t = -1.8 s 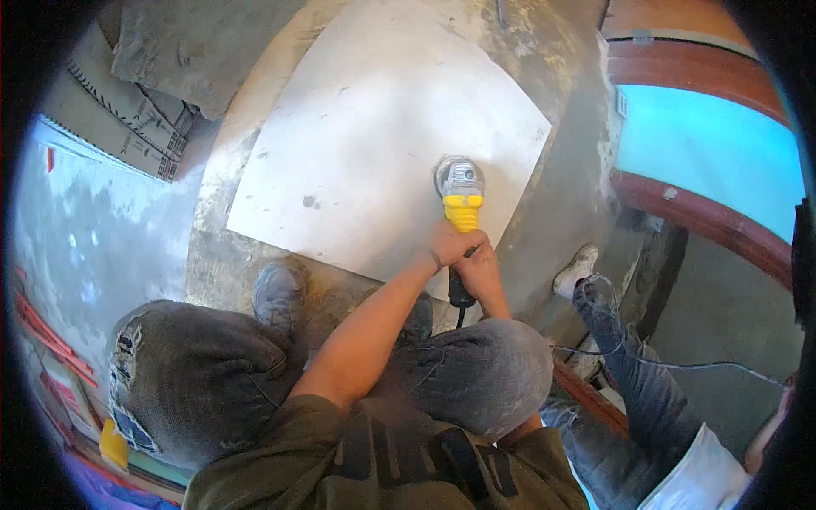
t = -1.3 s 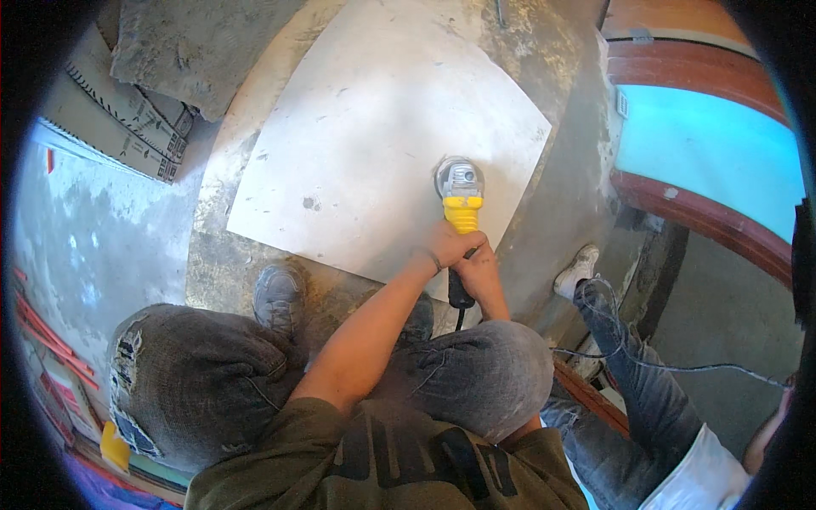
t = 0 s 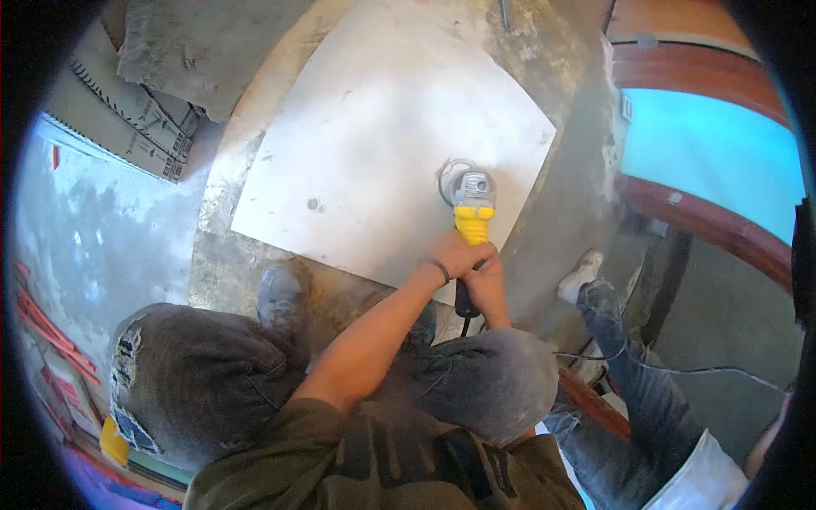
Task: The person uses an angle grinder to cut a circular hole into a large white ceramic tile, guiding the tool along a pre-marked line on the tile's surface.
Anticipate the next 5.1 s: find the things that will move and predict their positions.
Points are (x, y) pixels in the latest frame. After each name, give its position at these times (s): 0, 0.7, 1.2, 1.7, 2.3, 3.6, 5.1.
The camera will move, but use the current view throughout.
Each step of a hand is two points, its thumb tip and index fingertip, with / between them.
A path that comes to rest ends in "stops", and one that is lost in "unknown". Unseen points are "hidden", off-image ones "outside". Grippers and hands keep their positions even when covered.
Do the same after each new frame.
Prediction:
yellow angle grinder: (473, 222) (458, 214) (461, 212) (455, 212) (455, 212) (459, 207) (483, 233)
left hand: (487, 247)/(468, 245) (479, 237)/(464, 238) (477, 236)/(463, 237) (478, 236)/(462, 236) (477, 237)/(463, 235) (481, 235)/(465, 234) (491, 263)/(477, 246)

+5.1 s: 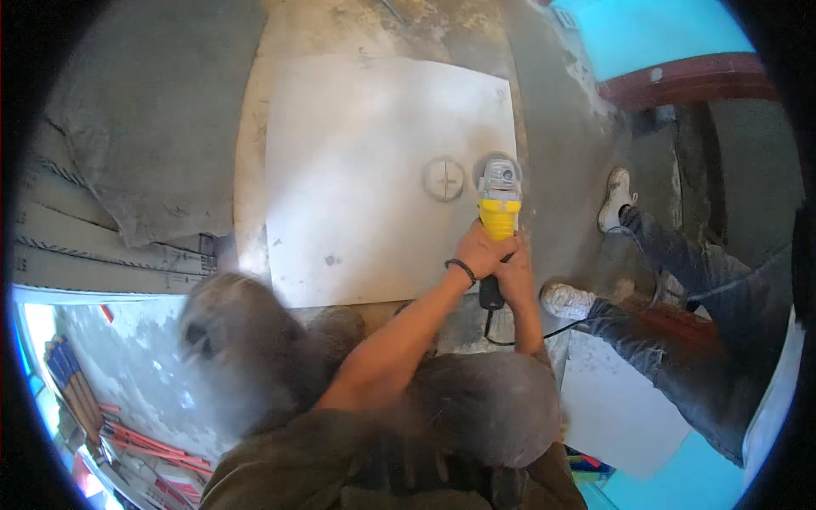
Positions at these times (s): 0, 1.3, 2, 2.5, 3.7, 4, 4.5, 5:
yellow angle grinder: (498, 217) (458, 214) (463, 213) (460, 214) (464, 207) (461, 208) (473, 204) (464, 204)
left hand: (519, 241)/(503, 230) (477, 233)/(470, 238) (482, 233)/(476, 239) (483, 238)/(473, 240) (482, 233)/(473, 239) stops
right hand: (484, 257)/(504, 232) (444, 252)/(465, 233) (444, 252)/(465, 232) (445, 253)/(464, 237) (445, 248)/(463, 235) (445, 247)/(460, 236) (455, 241)/(466, 232) (445, 237)/(455, 230)

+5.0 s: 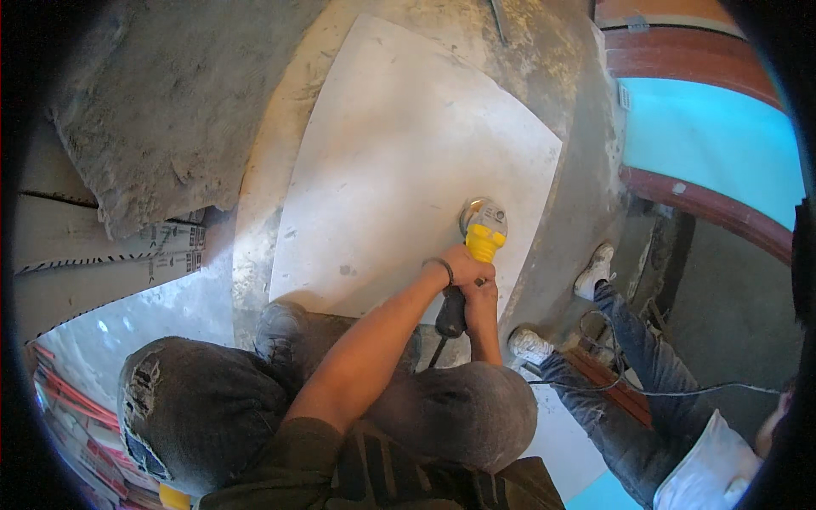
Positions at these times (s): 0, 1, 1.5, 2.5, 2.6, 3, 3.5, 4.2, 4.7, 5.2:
yellow angle grinder: (482, 244) (474, 241) (503, 272) (489, 252) (495, 253) (497, 248) (496, 242) (501, 251) (497, 246) (503, 237)
left hand: (492, 275)/(475, 272) (483, 276)/(466, 269) (508, 295)/(498, 284) (505, 273)/(492, 276) (510, 274)/(499, 277) (515, 269)/(506, 270) (513, 262)/(508, 264) (513, 271)/(503, 272) (517, 267)/(506, 271) (523, 257)/(513, 263)
right hand: (459, 274)/(466, 266) (446, 272)/(458, 264) (475, 298)/(501, 278) (485, 289)/(480, 275) (487, 289)/(482, 275) (491, 285)/(483, 275) (494, 279)/(487, 272) (493, 285)/(488, 272) (496, 281)/(487, 274) (502, 271)/(492, 270)

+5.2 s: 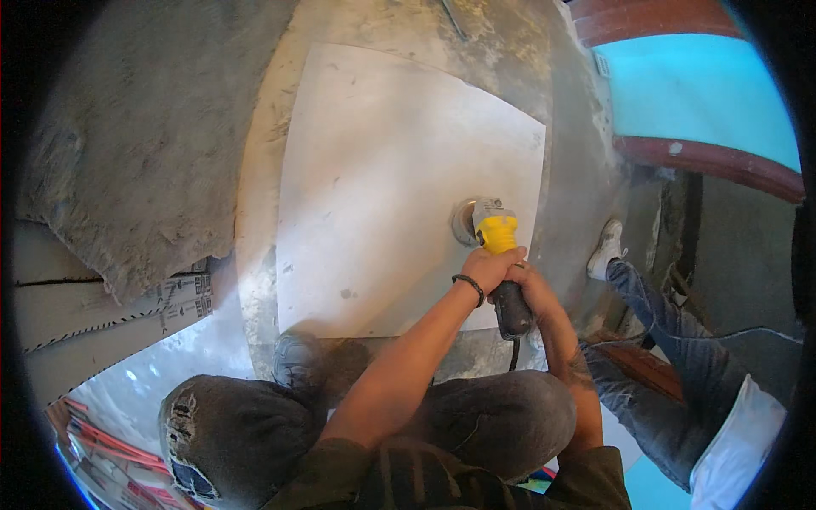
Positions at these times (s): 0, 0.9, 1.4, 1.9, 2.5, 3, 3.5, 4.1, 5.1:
yellow angle grinder: (497, 235) (487, 264) (475, 253) (476, 249) (490, 266) (482, 275) (471, 264) (473, 276) (541, 265)
left hand: (521, 251)/(514, 259) (503, 291)/(498, 281) (490, 278)/(488, 271) (489, 277)/(488, 275) (500, 297)/(496, 287) (499, 305)/(495, 291) (485, 292)/(481, 278) (487, 301)/(481, 286) (564, 286)/(554, 272)
right hand: (501, 270)/(492, 269) (474, 302)/(482, 280) (459, 290)/(475, 269) (456, 286)/(475, 267) (468, 302)/(480, 284) (475, 311)/(492, 286) (462, 306)/(483, 273) (461, 315)/(482, 282) (531, 309)/(552, 255)

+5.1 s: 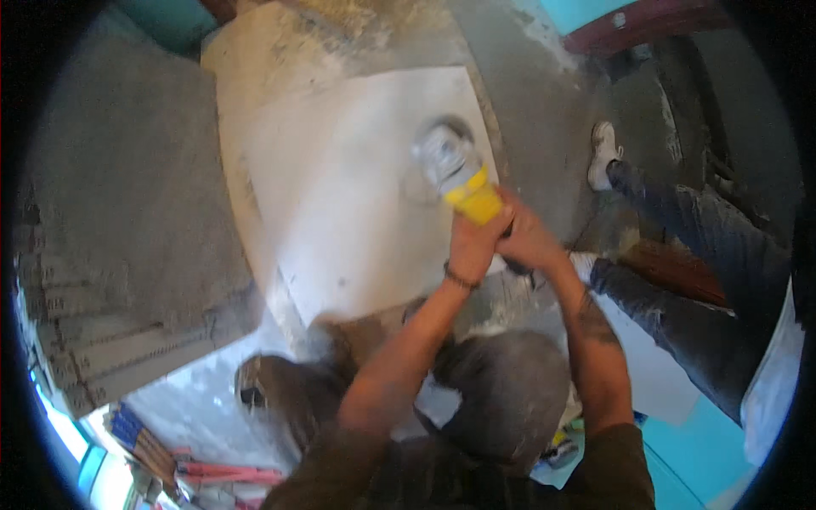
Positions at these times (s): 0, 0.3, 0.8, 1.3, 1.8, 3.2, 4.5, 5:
yellow angle grinder: (474, 199) (448, 203) (441, 222) (434, 225) (424, 226) (418, 226) stops
left hand: (503, 211)/(494, 200) (478, 206)/(468, 199) (465, 220)/(449, 217) (460, 231)/(443, 227) (450, 237)/(433, 231) (442, 242)/(420, 235) (430, 245)/(417, 234) (437, 243)/(423, 236)
right hand: (480, 244)/(487, 185) (465, 241)/(458, 193) (458, 252)/(441, 219) (448, 260)/(435, 230) (432, 265)/(422, 236) (424, 264)/(410, 248) (412, 261)/(399, 247) (410, 262)/(398, 244)

